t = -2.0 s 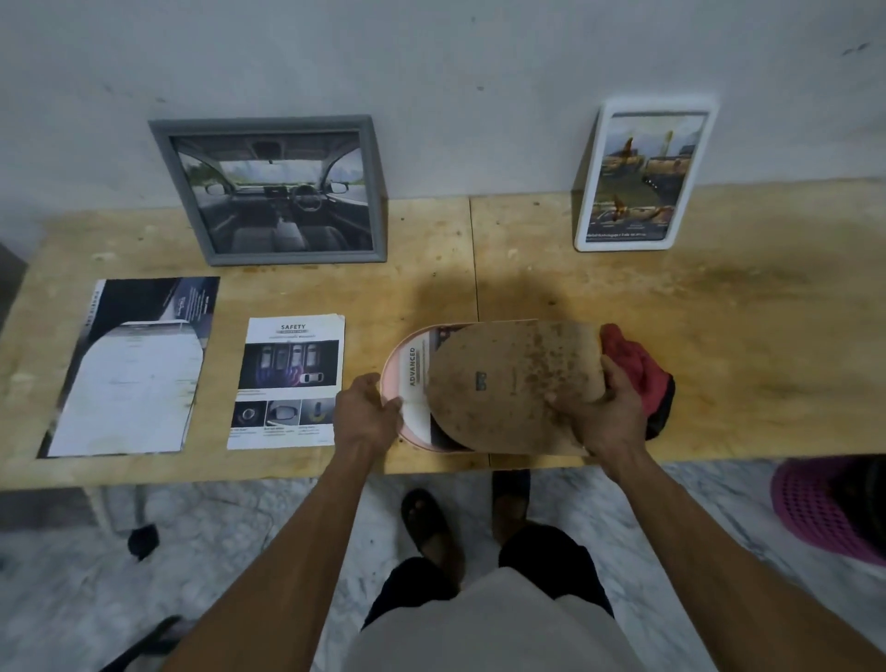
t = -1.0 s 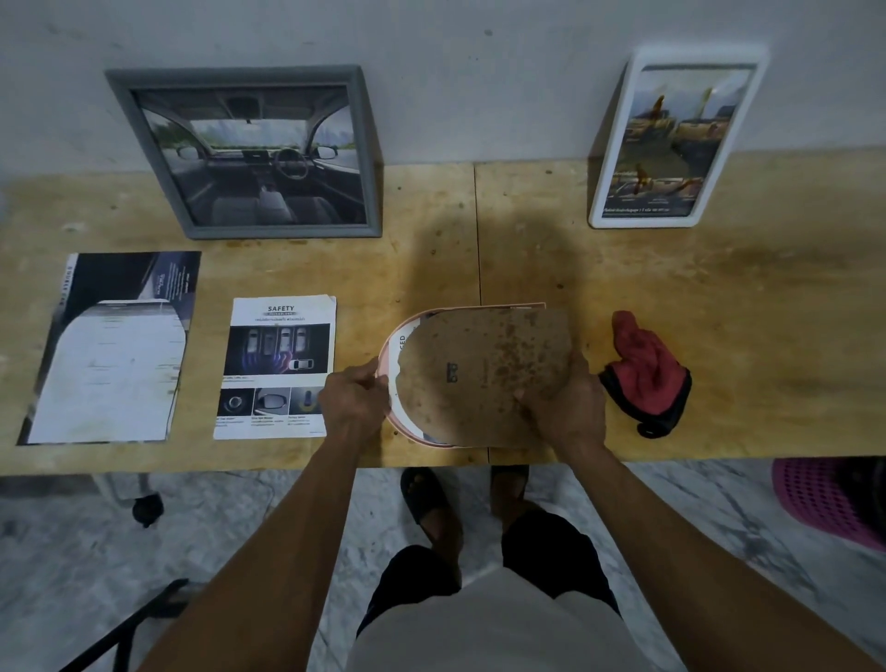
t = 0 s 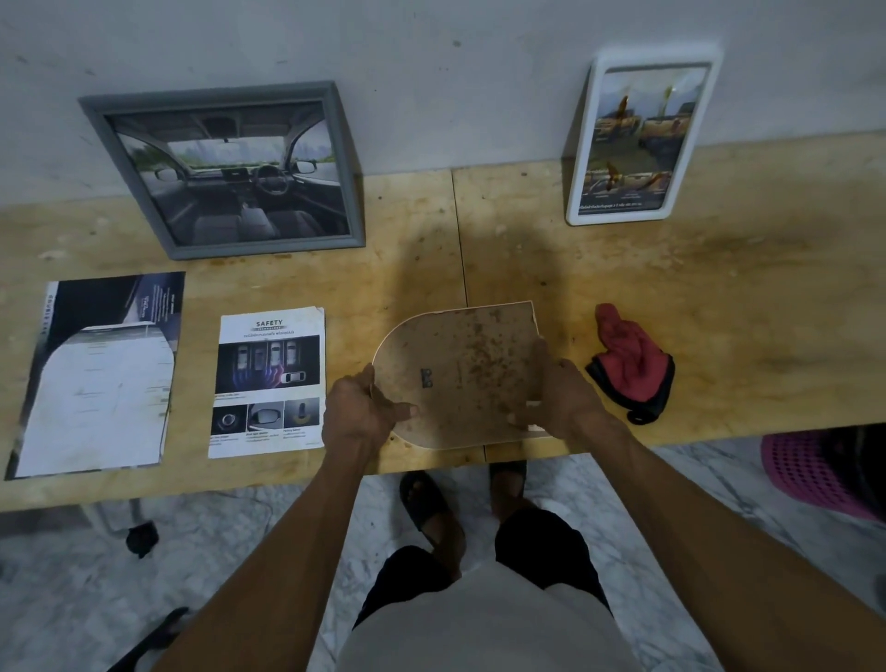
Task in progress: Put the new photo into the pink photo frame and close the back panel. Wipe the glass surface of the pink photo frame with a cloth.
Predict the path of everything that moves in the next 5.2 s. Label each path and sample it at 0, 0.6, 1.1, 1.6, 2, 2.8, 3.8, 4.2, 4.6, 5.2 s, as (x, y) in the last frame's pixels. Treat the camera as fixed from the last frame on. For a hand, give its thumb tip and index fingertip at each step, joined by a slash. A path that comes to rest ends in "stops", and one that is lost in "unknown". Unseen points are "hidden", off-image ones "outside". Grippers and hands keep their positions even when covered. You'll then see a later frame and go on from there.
pink arched photo frame: (458, 376) (457, 377) (457, 377) (458, 371) (437, 292) (481, 367) stops
red and black cloth: (633, 363) (633, 363) (633, 363) (633, 363) (633, 363) (633, 363) (633, 363) (651, 375) (611, 337) (506, 322)
left hand: (421, 407)/(383, 369) (437, 415)/(423, 362) (425, 426)/(369, 390) (379, 375)/(376, 374) (347, 252)/(356, 276) (436, 405)/(412, 371) (434, 389)/(424, 379) (421, 372)/(408, 343) stops
right hand: (501, 414)/(542, 335) (490, 409)/(486, 347) (487, 456)/(493, 367) (485, 450)/(496, 372) (512, 336)/(509, 317) (543, 373)/(536, 381) (536, 372)/(535, 363) (593, 352)/(601, 322) (600, 352)/(612, 326) (499, 342)/(501, 309)

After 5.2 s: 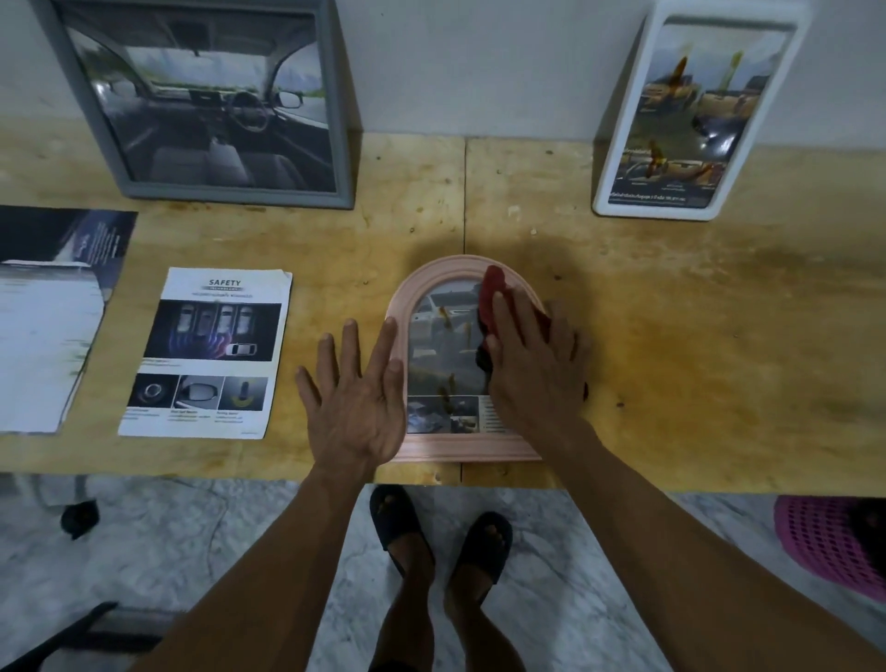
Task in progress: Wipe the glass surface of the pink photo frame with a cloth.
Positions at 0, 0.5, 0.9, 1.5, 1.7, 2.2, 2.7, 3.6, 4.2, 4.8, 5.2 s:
red and black cloth: (509, 316) (458, 307) (437, 348) (478, 355) (437, 362) (448, 416) (456, 309) (449, 309) (461, 295) (480, 420) (428, 427)
right hand: (498, 337)/(505, 298) (456, 345)/(457, 286) (449, 381)/(436, 335) (474, 401)/(478, 338) (439, 406)/(435, 348) (468, 424)/(457, 423) (455, 331)/(460, 283) (473, 338)/(450, 301) (486, 326)/(464, 285) (505, 424)/(486, 410) (447, 441)/(436, 422)

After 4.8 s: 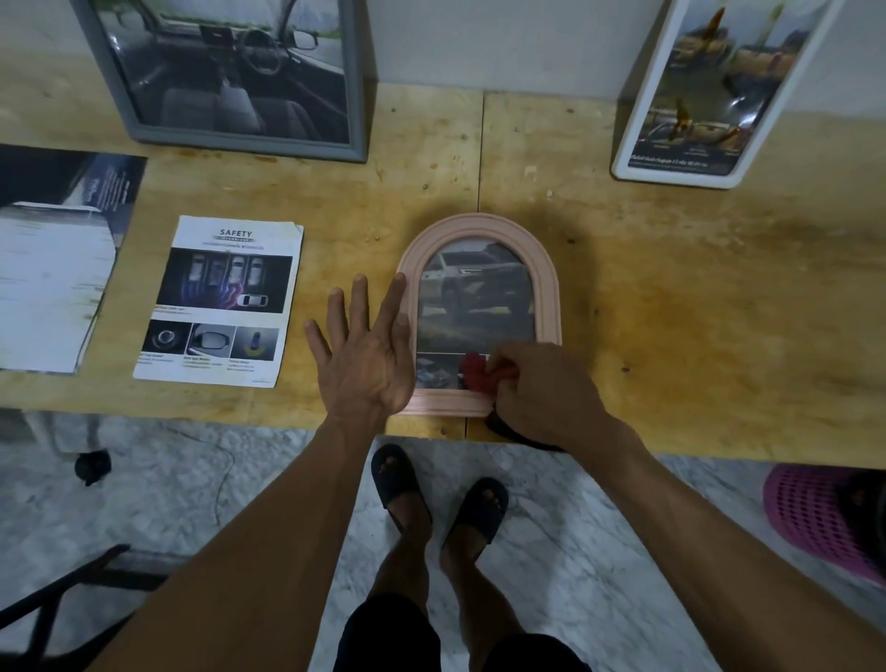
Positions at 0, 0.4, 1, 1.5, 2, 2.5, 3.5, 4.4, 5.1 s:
pink arched photo frame: (476, 317) (476, 317) (476, 317) (476, 317) (476, 317) (476, 317) (465, 260) (504, 39) (507, 33)
red and black cloth: (487, 377) (435, 381) (521, 384) (531, 395) (630, 339) (646, 361) stops
left hand: (400, 313)/(396, 274) (402, 315)/(396, 274) (404, 316)/(401, 276) (408, 317)/(405, 276) (408, 318)/(404, 276) (408, 313)/(393, 283) (385, 250)/(355, 221) (439, 45)/(413, 20) (448, 40)/(420, 19)
right hand: (512, 382)/(493, 368) (454, 396)/(444, 378) (544, 384)/(546, 390) (542, 377)/(559, 400) (643, 335)/(654, 310) (565, 346)/(570, 317) (562, 265)/(570, 243) (578, 59)/(593, 52) (569, 60)/(587, 48)

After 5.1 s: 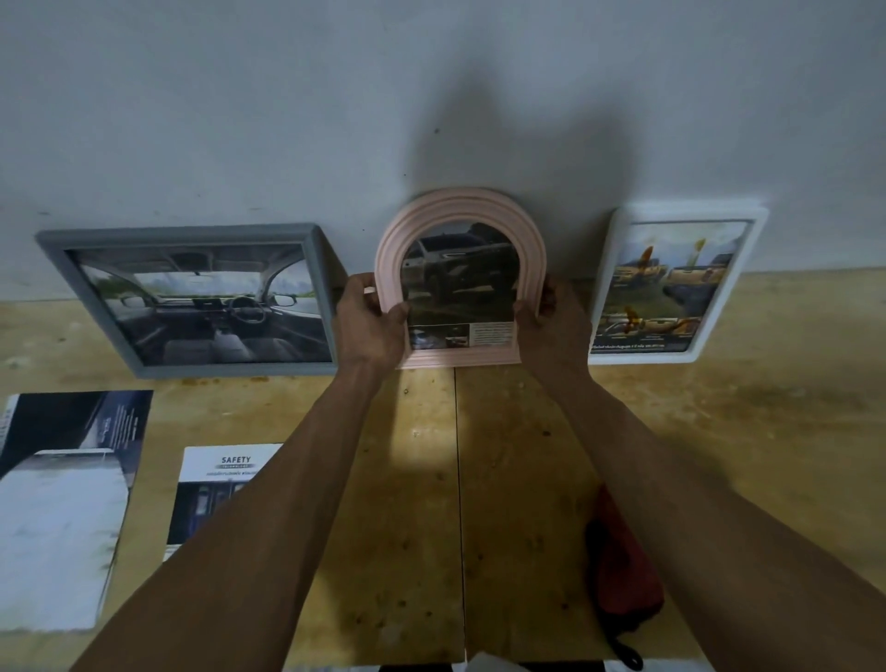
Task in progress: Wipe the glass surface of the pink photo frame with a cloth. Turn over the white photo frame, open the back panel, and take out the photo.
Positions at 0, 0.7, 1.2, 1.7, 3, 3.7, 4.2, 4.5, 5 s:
white rectangular photo frame: (674, 285) (674, 285) (674, 285) (667, 295) outside (452, 584) (449, 549) stops
rectangular brown back panel with stand: hidden hidden hidden hidden hidden (452, 592) (449, 556) stops
double cab truck photo: (674, 287) (674, 287) (674, 287) (670, 296) outside hidden hidden hidden hidden
left hand: (409, 303)/(383, 282) (466, 381)/(447, 363) (605, 314)/(586, 297) (613, 287)/(618, 294) (159, 627)/(254, 654) (354, 625)/(373, 611) (385, 588)/(376, 561) (390, 583)/(374, 567) (397, 524)/(370, 500)
right hand: (519, 302)/(535, 283) (644, 398)/(662, 364) (752, 325)/(757, 302) (752, 297)/(730, 288) outside (538, 615)/(541, 579) (519, 592)/(531, 569) (511, 582)/(533, 559) (504, 587)/(528, 515)

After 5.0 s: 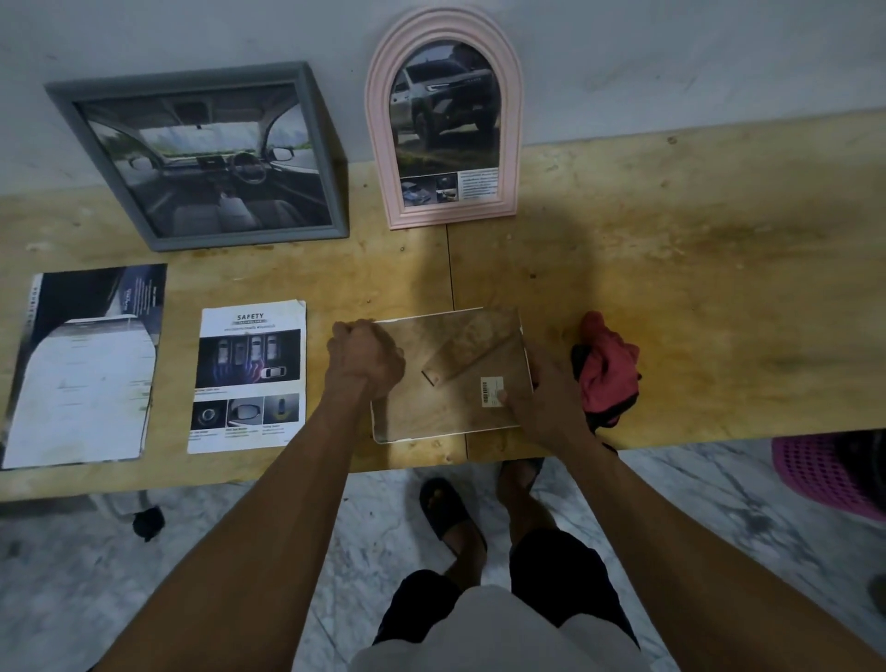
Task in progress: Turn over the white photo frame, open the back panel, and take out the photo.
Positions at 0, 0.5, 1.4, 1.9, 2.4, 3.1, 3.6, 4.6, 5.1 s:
white rectangular photo frame: (448, 374) (447, 375) (449, 375) (505, 370) (508, 368) (453, 372) stops
rectangular brown back panel with stand: (448, 374) (445, 375) (445, 373) (419, 376) (413, 367) (595, 270) (619, 243) stops
left hand: (400, 350)/(374, 336) (389, 333)/(363, 324) (418, 386)/(375, 375) (388, 396)/(345, 384) (378, 389)/(353, 386) (555, 303)/(512, 264) (557, 251)/(560, 251) (557, 262)/(545, 248) (403, 372)/(382, 358)
right hand: (498, 390)/(518, 339) (501, 394)/(519, 336) (502, 395)/(513, 340) (514, 383)/(517, 342) (522, 356)/(525, 356) (653, 279)/(673, 267) (666, 246)/(688, 237) (649, 254)/(666, 231) (512, 349)/(520, 320)

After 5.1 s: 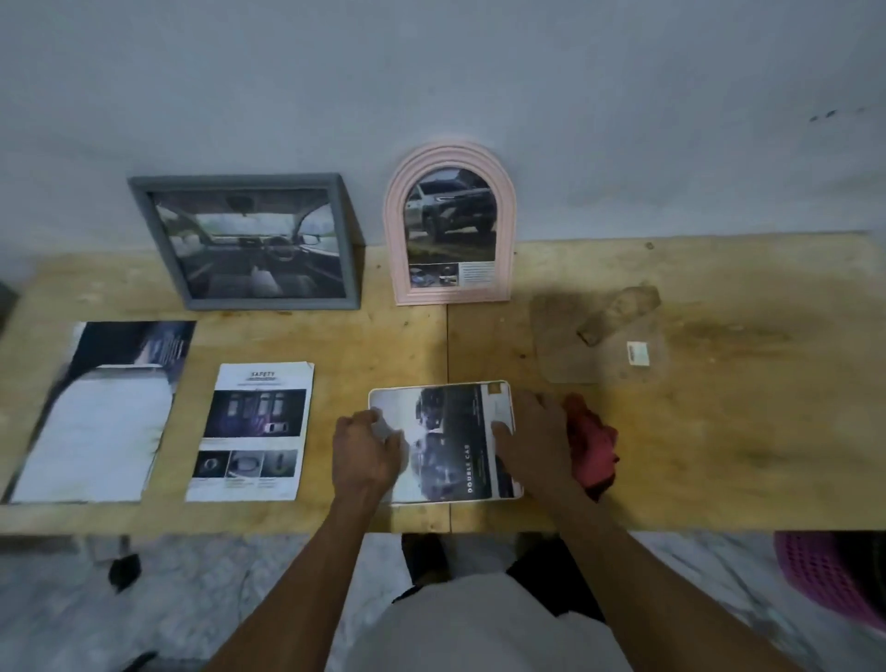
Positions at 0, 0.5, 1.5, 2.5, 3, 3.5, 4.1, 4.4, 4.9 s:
left hand: (397, 436)/(379, 421) (388, 419)/(376, 397) (404, 410)/(378, 394) (402, 426)/(388, 387) (399, 411)/(386, 393) (381, 406)/(376, 396) (385, 401)/(382, 402) (399, 432)/(383, 430) (384, 421)/(382, 422)
right hand: (499, 422)/(508, 395) (470, 463)/(497, 410) (474, 465)/(497, 409) (475, 466)/(498, 409) (475, 466)/(498, 409) (474, 468)/(498, 410) (474, 466)/(498, 408) (474, 469)/(498, 409) (484, 436)/(508, 421)

